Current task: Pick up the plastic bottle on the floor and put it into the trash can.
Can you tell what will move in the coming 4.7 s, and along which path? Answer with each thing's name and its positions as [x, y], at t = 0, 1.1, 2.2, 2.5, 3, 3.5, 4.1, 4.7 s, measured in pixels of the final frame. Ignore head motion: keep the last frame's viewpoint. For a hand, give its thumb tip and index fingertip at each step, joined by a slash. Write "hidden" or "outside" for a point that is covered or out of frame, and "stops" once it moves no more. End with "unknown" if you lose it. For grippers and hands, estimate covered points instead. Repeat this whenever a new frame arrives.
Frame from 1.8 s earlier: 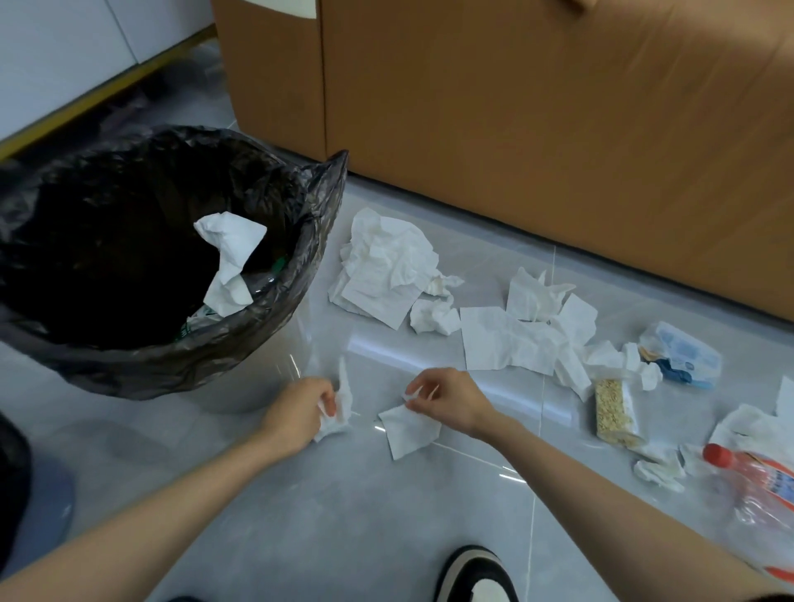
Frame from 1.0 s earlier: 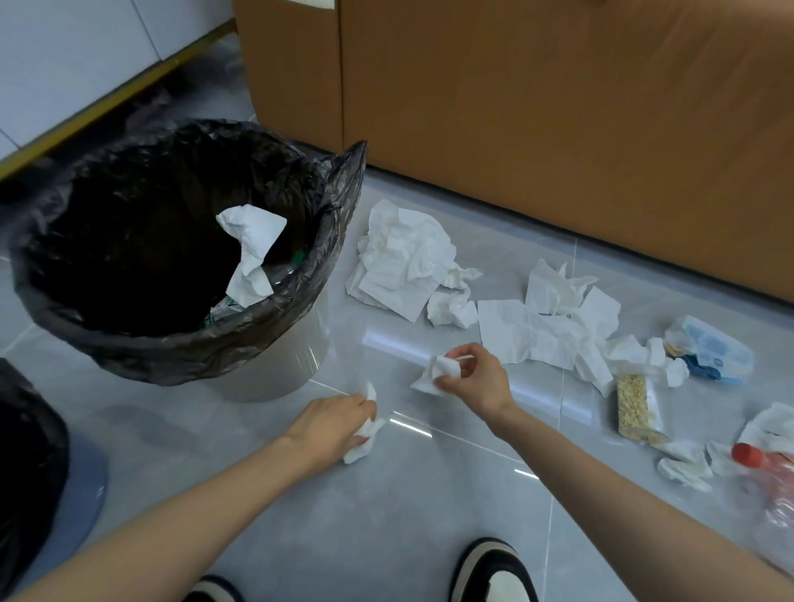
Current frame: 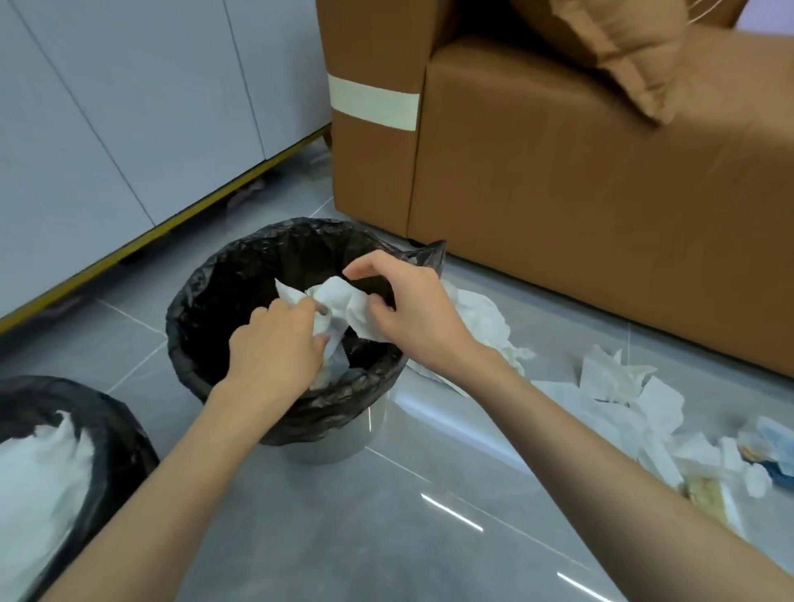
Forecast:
crumpled white tissue: [301, 307] [272, 362] [272, 362] [272, 362] [272, 362] [272, 362] [272, 362] hidden
crumpled white tissue ball: [510, 388] [510, 388] [445, 448] [456, 443] [431, 471] [435, 466] [485, 434] [375, 289]
flat white tissue sheet: [583, 412] [583, 412] [583, 412] [587, 421] [514, 436] [493, 419] [524, 408] [422, 278]
left hand: [323, 325]/[314, 296] [451, 395]/[458, 364] [442, 439]/[441, 425] [453, 433]/[454, 417] [422, 463]/[427, 448] [431, 456]/[436, 443] [479, 427]/[488, 408] [382, 284]/[394, 247]
right hand: [381, 297]/[349, 272] [511, 427]/[501, 402] [488, 424]/[488, 414] [552, 459]/[549, 437] [509, 457]/[495, 444] [482, 437]/[491, 407] [521, 414]/[514, 410] [421, 266]/[410, 264]

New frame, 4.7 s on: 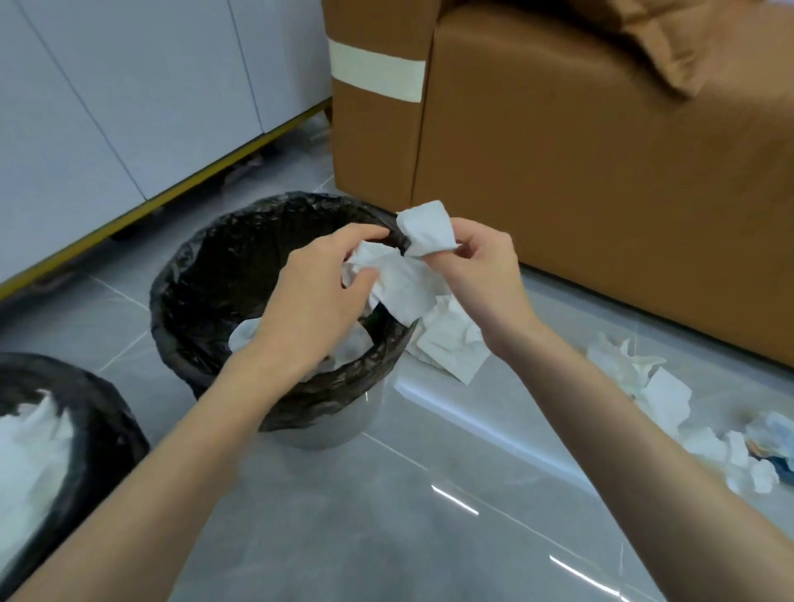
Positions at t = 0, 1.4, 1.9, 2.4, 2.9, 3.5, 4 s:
flat white tissue sheet: [419, 254] [303, 335] stops
wrinkled white tissue sheet: hidden [469, 308] [469, 308] [467, 354] [462, 444] [436, 433] [422, 422]
flat white tissue sheet: [455, 350] [455, 350] [455, 350] [455, 350] [455, 350] [465, 330] [454, 402]
left hand: [376, 262]/[390, 222] [456, 360]/[472, 335] [440, 365]/[457, 341] [416, 387]/[432, 366] [439, 480]/[444, 415] [427, 435]/[445, 412] [402, 436]/[418, 402]
right hand: [420, 244]/[408, 241] [512, 374]/[499, 355] [453, 361]/[450, 333] [470, 386]/[480, 393] [482, 460]/[491, 437] [468, 384]/[453, 360] [470, 404]/[475, 415]

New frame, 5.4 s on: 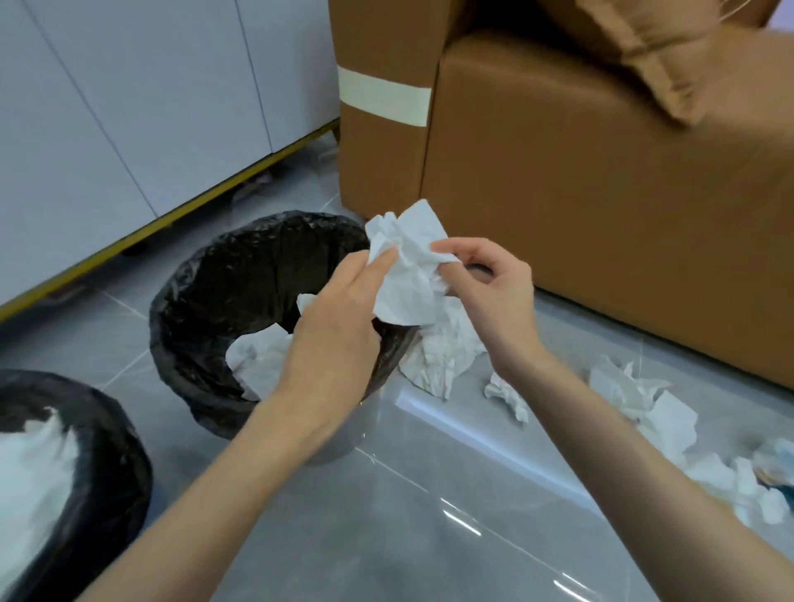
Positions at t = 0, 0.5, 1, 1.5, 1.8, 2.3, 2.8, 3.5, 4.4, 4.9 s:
trash can with black liner, pale body: [279, 333] [279, 333] [279, 333] [279, 333] [279, 333] [279, 333] [279, 333] [279, 333] [279, 333] [274, 352]
wrinkled white tissue sheet: [395, 254] [322, 335] hidden hidden hidden hidden hidden hidden hidden hidden
flat white tissue sheet: [418, 271] [353, 308] [331, 319] [331, 319] [331, 319] [331, 319] [331, 319] hidden hidden hidden
small twisted white tissue: [506, 395] [506, 395] [506, 395] [506, 395] [502, 393] [497, 430] [499, 434] [452, 237] hidden hidden
crumpled white tissue: [428, 370] [428, 370] [428, 370] [428, 370] [428, 370] [440, 386] [448, 427] [421, 266] hidden hidden
bunch of white tissues: hidden hidden hidden hidden hidden hidden hidden [277, 355] [292, 327] [280, 345]
left hand: [357, 306]/[391, 238] [306, 323]/[310, 288] [434, 272]/[447, 241] [453, 352]/[462, 333] [433, 381]/[432, 348] [441, 414]/[437, 389] [430, 436]/[430, 433] [413, 261]/[420, 258] [354, 367]/[374, 312] [394, 364]/[389, 348]
right hand: [447, 265]/[433, 249] [358, 280]/[337, 279] [480, 307]/[462, 300] [531, 386]/[517, 375] [503, 405]/[501, 385] [495, 442]/[495, 413] [498, 435]/[498, 429] [452, 246]/[441, 230] [404, 285]/[394, 316] [401, 317]/[406, 291]

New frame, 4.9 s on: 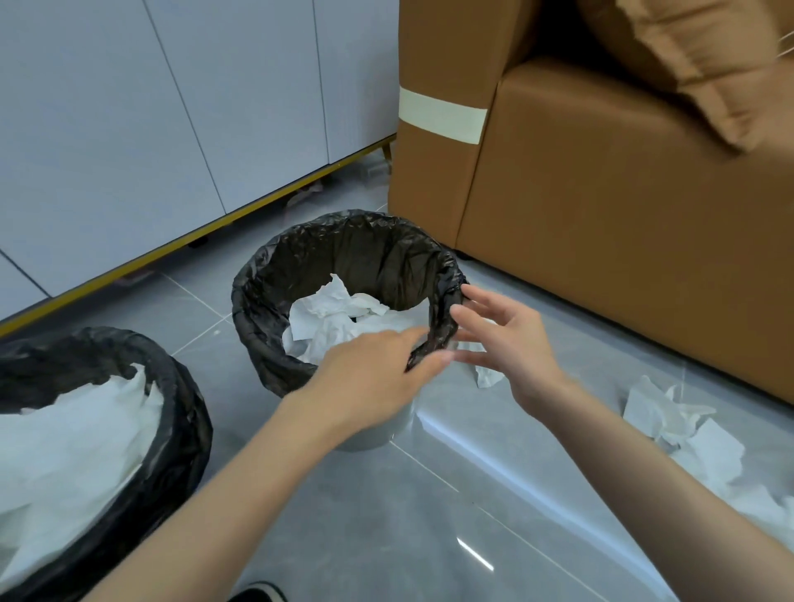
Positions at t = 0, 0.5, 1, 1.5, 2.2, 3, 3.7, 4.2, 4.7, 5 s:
trash can with black liner, pale body: [347, 325] [283, 302] [311, 321] [356, 331] stops
bunch of white tissues: [347, 323] [347, 323] [347, 323] [370, 344] [339, 302] [17, 355] [49, 454] [24, 470] stops
long crumpled white tissue: hidden hidden hidden hidden hidden [214, 347] [214, 347] [196, 366] [77, 338] [29, 409]
left hand: [452, 347]/[443, 337] [366, 314]/[348, 312] [355, 294]/[365, 312] [346, 398]/[357, 314] [344, 267]/[338, 279] [22, 374]/[48, 341] [80, 488]/[89, 436] [111, 406]/[53, 335] [123, 435]/[126, 403] outside
right hand: [456, 309]/[460, 289] [379, 278]/[390, 260] [414, 291]/[417, 262] [390, 377]/[387, 331] [355, 271]/[358, 265] [61, 377]/[53, 361] [112, 417]/[81, 417] [222, 372]/[212, 336] [144, 332]/[120, 327] [113, 432]/[80, 401]

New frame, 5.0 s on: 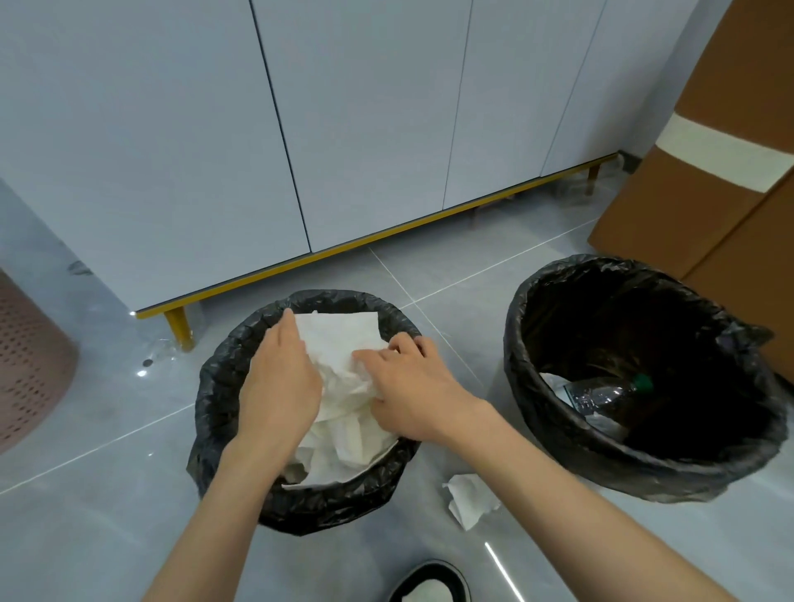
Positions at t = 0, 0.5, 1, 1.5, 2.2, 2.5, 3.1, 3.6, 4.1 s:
small crumpled white tissue: [470, 499] [470, 499] [477, 523] [443, 432] hidden hidden hidden hidden hidden
small folded white tissue: hidden hidden hidden hidden [551, 386] [567, 372] [601, 341] [603, 321] [413, 299]
left hand: [296, 348]/[294, 314] [375, 388]/[375, 361] [364, 426]/[373, 397] [368, 362]/[370, 340] [454, 279]/[457, 251] [598, 350]/[562, 283] [583, 353]/[566, 288] [582, 310]/[621, 262] [377, 308]/[409, 280]
right hand: [386, 390]/[361, 354] [466, 472]/[447, 444] [484, 507]/[479, 499] [445, 402]/[445, 393] [571, 343]/[564, 332] [601, 432]/[596, 428] [598, 314]/[591, 313] [607, 292]/[585, 282] [501, 370]/[521, 353]

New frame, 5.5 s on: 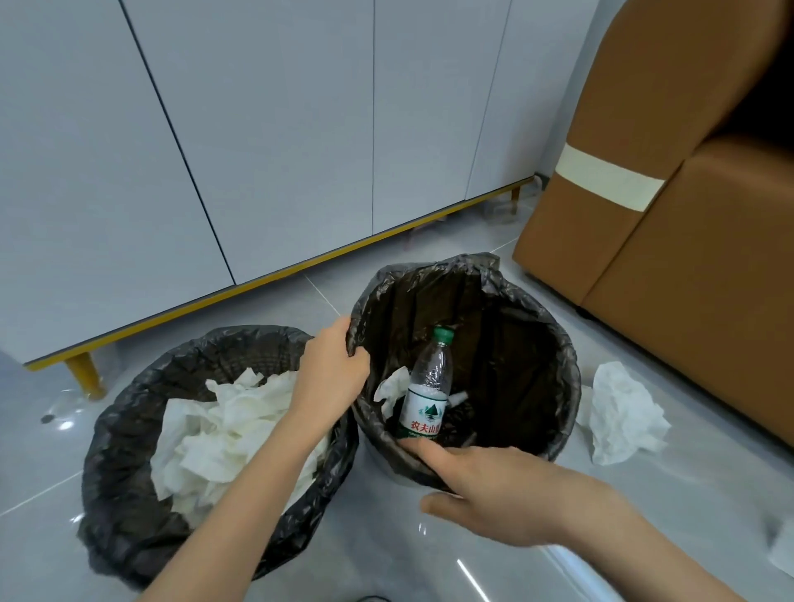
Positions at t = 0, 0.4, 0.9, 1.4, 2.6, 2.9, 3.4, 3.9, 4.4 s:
trash can with black liner, pale body: [465, 372] [514, 427] [533, 461] [501, 393] [475, 353] [475, 353] [475, 353] [482, 364] [479, 334]
white tissue scrap: [392, 390] [426, 378] [452, 381] [429, 370] hidden hidden hidden hidden hidden
left hand: [359, 343]/[366, 341] [396, 359]/[406, 327] [422, 370]/[430, 330] [396, 323]/[401, 299] [246, 374]/[241, 335] [306, 430]/[288, 380] [301, 425]/[291, 380] [397, 333]/[395, 289] [433, 325]/[432, 303]
right hand: [418, 489]/[390, 443] [430, 406]/[422, 404] [435, 426]/[432, 385] [441, 379]/[441, 386] [312, 375]/[292, 358] [337, 404]/[324, 371] [331, 387]/[323, 354] [440, 403]/[431, 374] [463, 358]/[454, 346]

